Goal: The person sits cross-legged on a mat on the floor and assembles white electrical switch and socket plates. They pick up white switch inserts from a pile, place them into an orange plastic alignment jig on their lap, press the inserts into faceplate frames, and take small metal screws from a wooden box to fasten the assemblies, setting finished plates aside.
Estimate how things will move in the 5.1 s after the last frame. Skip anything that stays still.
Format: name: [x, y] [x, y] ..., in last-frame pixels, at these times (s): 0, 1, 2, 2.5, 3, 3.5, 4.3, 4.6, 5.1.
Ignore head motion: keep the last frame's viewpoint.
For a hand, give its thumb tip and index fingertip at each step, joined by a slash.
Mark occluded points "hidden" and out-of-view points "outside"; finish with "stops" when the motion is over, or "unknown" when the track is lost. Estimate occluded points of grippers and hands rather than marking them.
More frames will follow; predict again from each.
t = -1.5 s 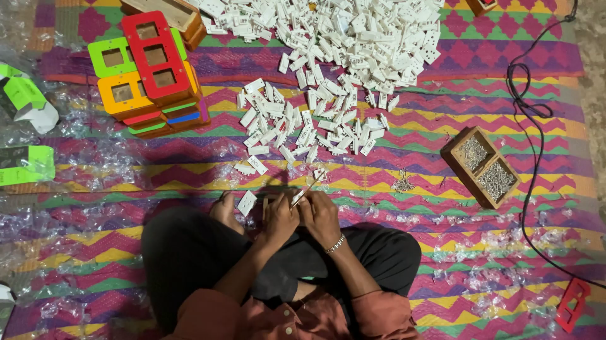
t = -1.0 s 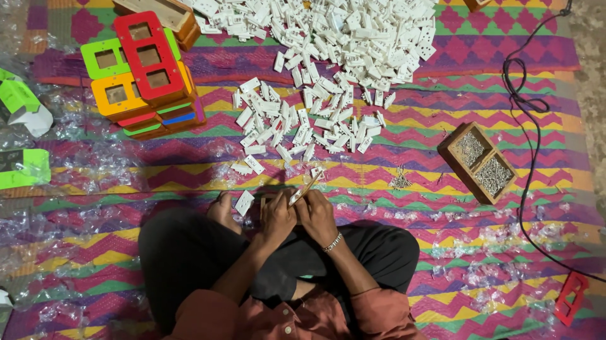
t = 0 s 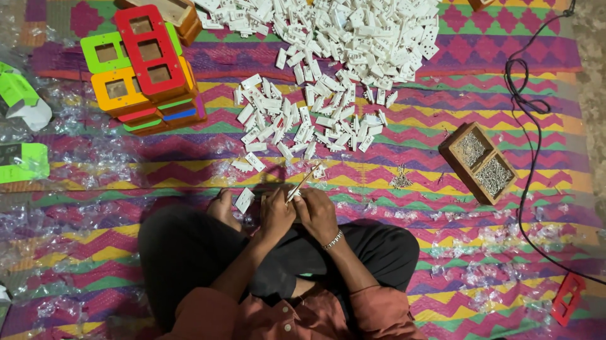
orange faceplate with white inserts: [301, 184] [303, 188] [290, 179] [285, 189] [288, 188] [290, 183] [291, 185] [295, 188] [297, 190]

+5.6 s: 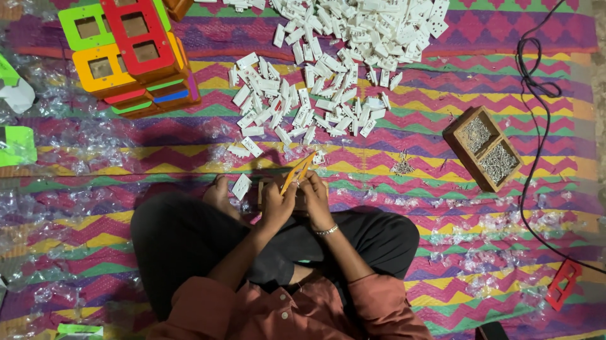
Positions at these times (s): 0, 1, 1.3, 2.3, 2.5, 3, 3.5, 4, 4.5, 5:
orange faceplate with white inserts: [296, 174] [288, 166] [290, 166] [298, 181] [297, 184] [294, 172] [292, 172] [295, 174] [300, 177] [283, 159]
right hand: [303, 180]/[298, 176] [296, 185]/[296, 178] [294, 186]/[296, 177] [292, 188]/[297, 181] stops

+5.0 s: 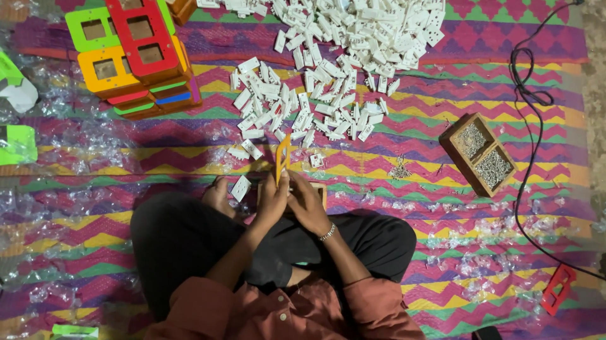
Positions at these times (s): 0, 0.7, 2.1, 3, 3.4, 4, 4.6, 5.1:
orange faceplate with white inserts: [282, 162] [302, 172] [288, 175] [296, 175] [297, 177] [301, 180] [300, 180] [299, 169]
left hand: [288, 176]/[288, 175] [299, 186]/[301, 177] [295, 191]/[286, 178] [297, 190]/[288, 177] [300, 191]/[291, 176] [302, 192]/[294, 180] [304, 194]/[282, 165] [292, 195]/[296, 175]
right hand: [289, 194]/[294, 172] [312, 186]/[305, 175] [404, 161]/[407, 160] [385, 159]/[385, 160] [321, 188]/[320, 191] [312, 193]/[313, 193] [309, 191]/[324, 187] [350, 173]/[350, 170]

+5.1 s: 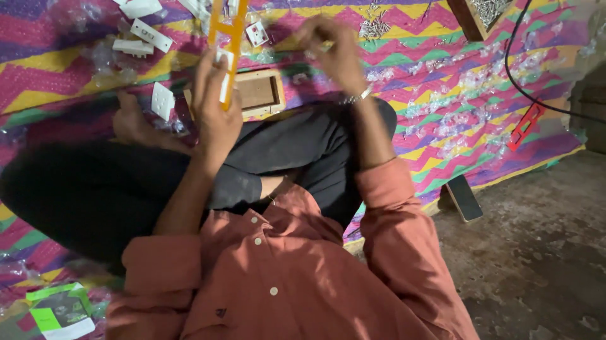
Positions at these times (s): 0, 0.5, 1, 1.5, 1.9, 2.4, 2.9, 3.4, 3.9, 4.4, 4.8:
orange faceplate with white inserts: [227, 47] [293, 152] [391, 219] [353, 213] [211, 54] [248, 63] [247, 67] [244, 61] stops
left hand: [230, 88]/[224, 60] [266, 190]/[236, 142] [321, 335]/[356, 274] [315, 309]/[319, 240] [198, 90]/[193, 53] [228, 96]/[233, 69] [231, 93]/[234, 69] [238, 94]/[236, 68] stops
right hand: [303, 38]/[301, 32] outside outside outside [352, 1]/[350, 2] [247, 72]/[248, 69] [244, 73]/[247, 71] [241, 76]/[245, 73] [242, 76]/[247, 72] [242, 75]/[252, 72] [244, 79]/[247, 72]

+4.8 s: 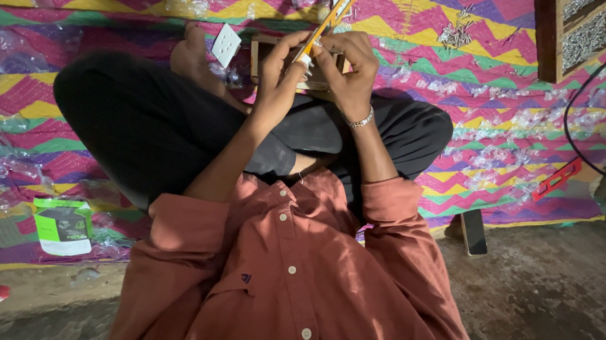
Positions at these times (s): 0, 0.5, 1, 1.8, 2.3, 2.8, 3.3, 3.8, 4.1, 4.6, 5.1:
orange faceplate with white inserts: [320, 32] [319, 36] [320, 37] [322, 27] [317, 23] [313, 28] [323, 21] [325, 21] [328, 22] [330, 19] [333, 20]
right hand: [318, 49]/[323, 44] [319, 49]/[326, 47] [329, 43]/[334, 38] [318, 43]/[322, 37] [317, 37]/[318, 30] [316, 38]/[320, 40] [315, 50]/[323, 37] [321, 50]/[327, 40] [323, 48]/[329, 41] stops

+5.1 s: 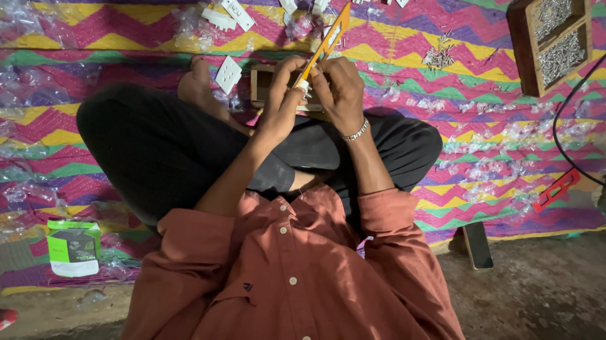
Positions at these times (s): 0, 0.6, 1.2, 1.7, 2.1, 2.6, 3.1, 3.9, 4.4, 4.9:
orange faceplate with white inserts: [322, 48] [321, 48] [319, 46] [319, 47] [325, 59] [337, 64] [292, 49] [266, 38] [257, 24] [325, 47]
left hand: [299, 92]/[304, 63] [299, 91]/[304, 63] [300, 89]/[300, 61] [299, 88]/[302, 63] [295, 84]/[296, 60] [299, 89]/[307, 75] [259, 63]/[278, 45] [251, 37]/[267, 33] [232, 38]/[258, 19] [275, 63]/[302, 54]
right hand: [314, 71]/[320, 70] [314, 72]/[321, 68] [318, 64]/[322, 66] [311, 70]/[319, 66] [320, 70]/[346, 33] [326, 71]/[396, 24] [362, 48]/[384, 21] [263, 67]/[268, 33] [337, 60]/[339, 10] [324, 23]/[301, 13]

